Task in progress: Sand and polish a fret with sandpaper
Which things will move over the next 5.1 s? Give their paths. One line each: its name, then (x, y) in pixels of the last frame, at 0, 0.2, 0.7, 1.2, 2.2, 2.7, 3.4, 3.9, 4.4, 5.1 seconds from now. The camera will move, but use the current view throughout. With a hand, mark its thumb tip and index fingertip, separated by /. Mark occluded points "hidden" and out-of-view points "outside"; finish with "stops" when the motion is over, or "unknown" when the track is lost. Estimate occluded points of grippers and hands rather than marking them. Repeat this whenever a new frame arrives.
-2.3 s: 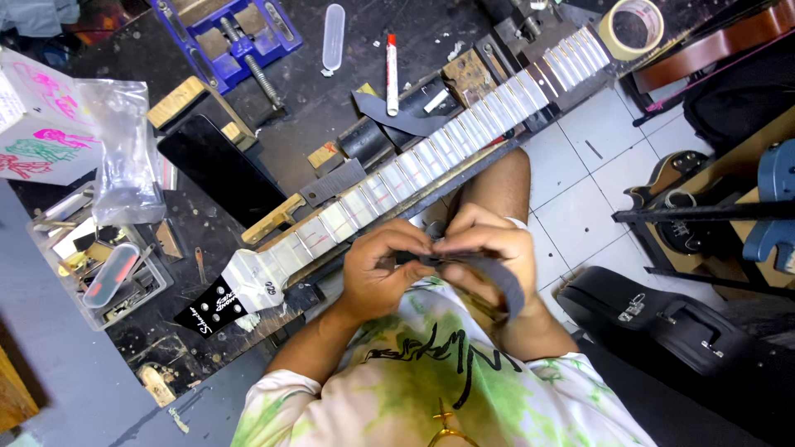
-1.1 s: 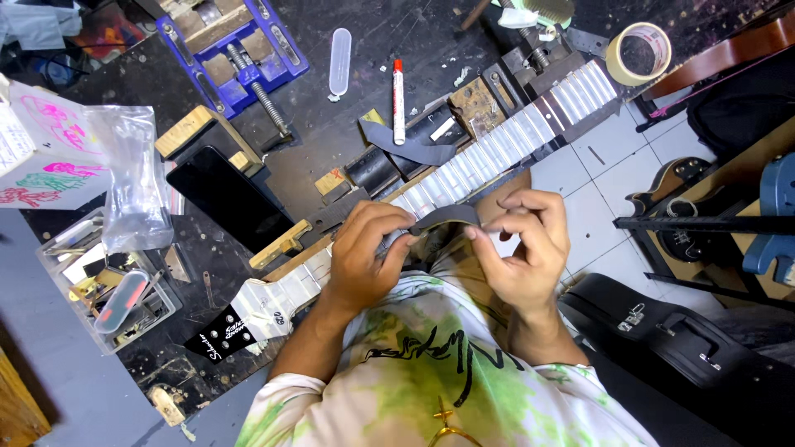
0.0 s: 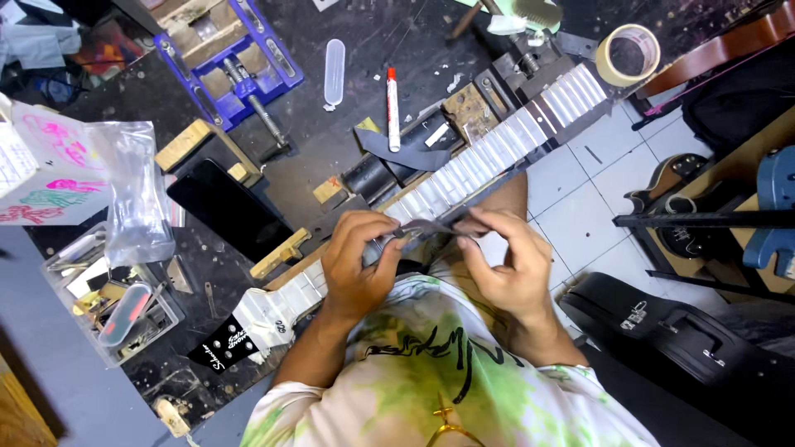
grey sandpaper strip with yellow backing: (430, 228) (434, 234) (440, 238) (434, 199) (443, 208) (438, 208) (440, 207) (442, 208) (446, 210) (456, 210)
left hand: (401, 231)/(397, 229) (398, 226)/(394, 224) (396, 234)/(401, 228) (407, 240)/(408, 234) (420, 242)/(419, 240) (429, 247)/(429, 243) (426, 246)/(428, 248) (424, 249)/(425, 247) (420, 251)/(424, 250) (408, 253)/(419, 243)
right hand: (453, 234)/(466, 210) (455, 243)/(456, 234) (475, 236)/(466, 234) (425, 226)/(428, 226) (446, 245)/(448, 231) (448, 251)/(443, 235) (446, 257)/(445, 242) (436, 254)/(442, 239) (432, 260)/(440, 241) (455, 305)/(433, 261)

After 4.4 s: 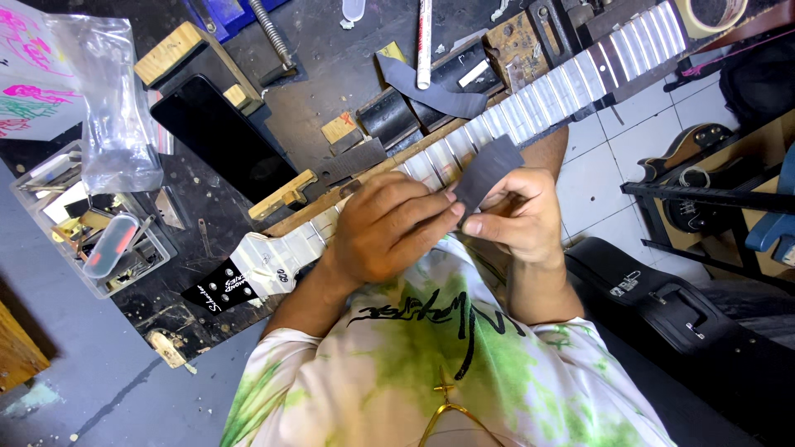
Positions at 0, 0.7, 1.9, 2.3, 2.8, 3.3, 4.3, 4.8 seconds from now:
grey sandpaper strip with yellow backing: (487, 169) (505, 172) (486, 244) (505, 299) (462, 287) (463, 292) (483, 237) (468, 231)
left hand: (457, 216)/(461, 214) (443, 217)/(456, 206) (408, 225)/(418, 222) (445, 269)/(455, 257) (428, 255)/(434, 250) (441, 250)/(430, 254) (425, 206)/(398, 162) (421, 204)/(395, 162)
right hand: (458, 222)/(470, 201) (488, 280)/(466, 227) (438, 251)/(437, 220) (463, 275)/(463, 258) (465, 257)/(450, 251) (472, 268)/(445, 254) (449, 196)/(456, 188) (447, 215)/(453, 185)

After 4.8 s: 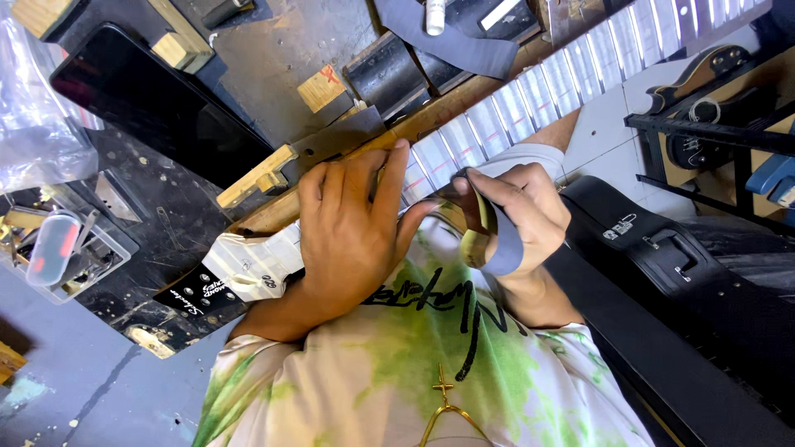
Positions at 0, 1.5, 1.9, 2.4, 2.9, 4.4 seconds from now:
grey sandpaper strip with yellow backing: (494, 236) (470, 233) (470, 234) (475, 231) (474, 235) (459, 224)
right hand: (471, 219)/(474, 171) (453, 189)/(467, 169) (442, 211)/(471, 169) (442, 206)/(474, 167) (443, 203)/(473, 172) (452, 178)/(465, 159)

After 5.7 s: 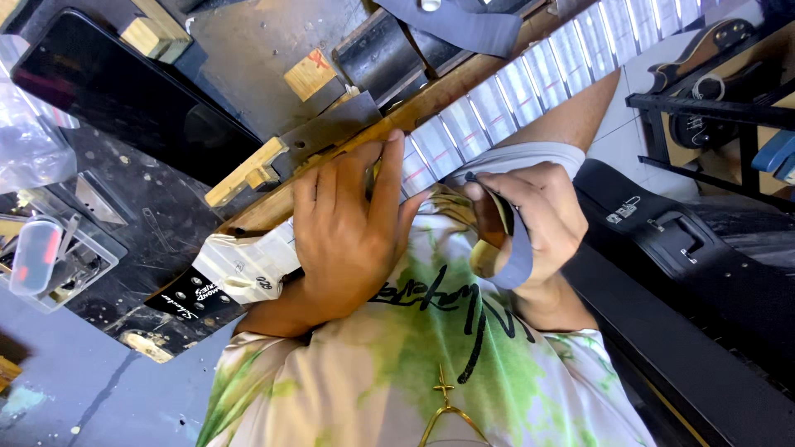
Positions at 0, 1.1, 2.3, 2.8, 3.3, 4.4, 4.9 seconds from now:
grey sandpaper strip with yellow backing: (508, 243) (422, 161) (430, 176) (424, 168) (431, 179) (508, 253) (473, 227)
left hand: (427, 192)/(394, 134) (414, 211)/(383, 134) (401, 187)/(383, 141) (413, 191)/(384, 139) (404, 197)/(384, 142) (429, 199)/(390, 145) (427, 198)/(385, 145)
right hand: (467, 193)/(477, 179) (421, 120)/(438, 97) (457, 135)/(448, 122) (429, 137)/(435, 111) (454, 142)/(447, 124) (492, 191)/(503, 187) (459, 177)/(478, 165)

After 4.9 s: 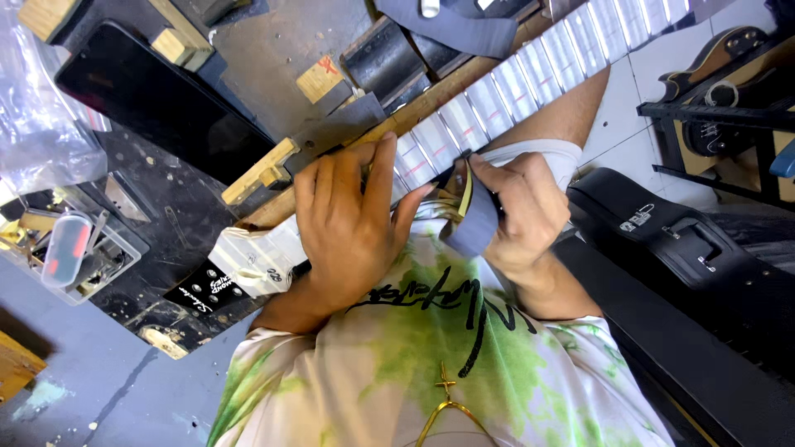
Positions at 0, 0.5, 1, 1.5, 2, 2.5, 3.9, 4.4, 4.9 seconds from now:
grey sandpaper strip with yellow backing: (473, 217) (471, 201) (477, 204) (456, 179) (427, 160) (427, 151) (421, 154) (453, 205) (447, 186)
left hand: (427, 186)/(388, 137) (424, 182)/(390, 133) (428, 181)/(392, 133) (427, 177)/(393, 132) (381, 181)/(391, 128) (414, 177)/(393, 129) (406, 174)/(393, 130) (429, 180)/(395, 131) (424, 181)/(395, 130)
right hand: (460, 169)/(478, 157) (454, 161)/(468, 138) (464, 156)/(475, 143) (455, 147)/(465, 121) (468, 132)/(448, 106) (468, 115)/(435, 85) (468, 115)/(443, 93) (477, 160)/(472, 144) (474, 146)/(459, 121)

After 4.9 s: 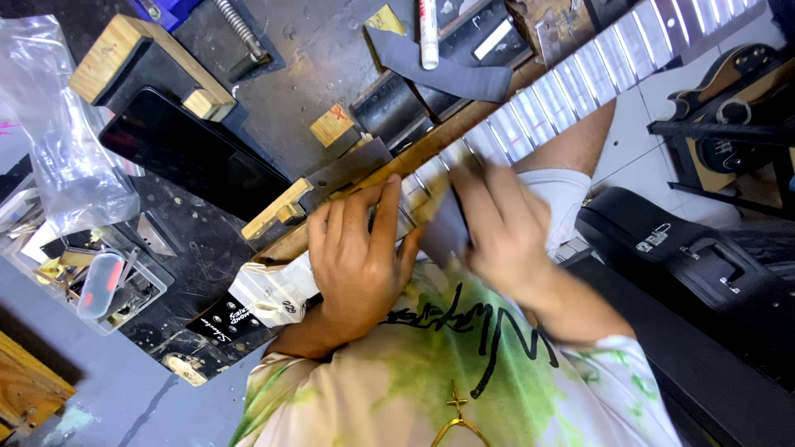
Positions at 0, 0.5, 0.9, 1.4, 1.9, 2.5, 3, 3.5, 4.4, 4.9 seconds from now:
grey sandpaper strip with yellow backing: (445, 228) (416, 190) (539, 281) (529, 279) (479, 249) (451, 238) (438, 215) (424, 205) (492, 255) (472, 245)
left hand: (422, 225)/(395, 177) (416, 230)/(392, 179) (434, 222)/(396, 181) (430, 230)/(394, 181) (421, 226)/(386, 177) (411, 227)/(383, 175) (409, 224)/(388, 177) (402, 231)/(387, 177) (421, 223)/(388, 174) (420, 224)/(389, 175)
right hand: (469, 192)/(455, 168) (456, 165)/(435, 135) (510, 226)/(525, 216) (499, 231)/(507, 225) (461, 203)/(464, 188) (445, 203)/(454, 180) (443, 181)/(448, 160) (440, 166)/(439, 144) (462, 198)/(471, 190) (455, 198)/(460, 185)

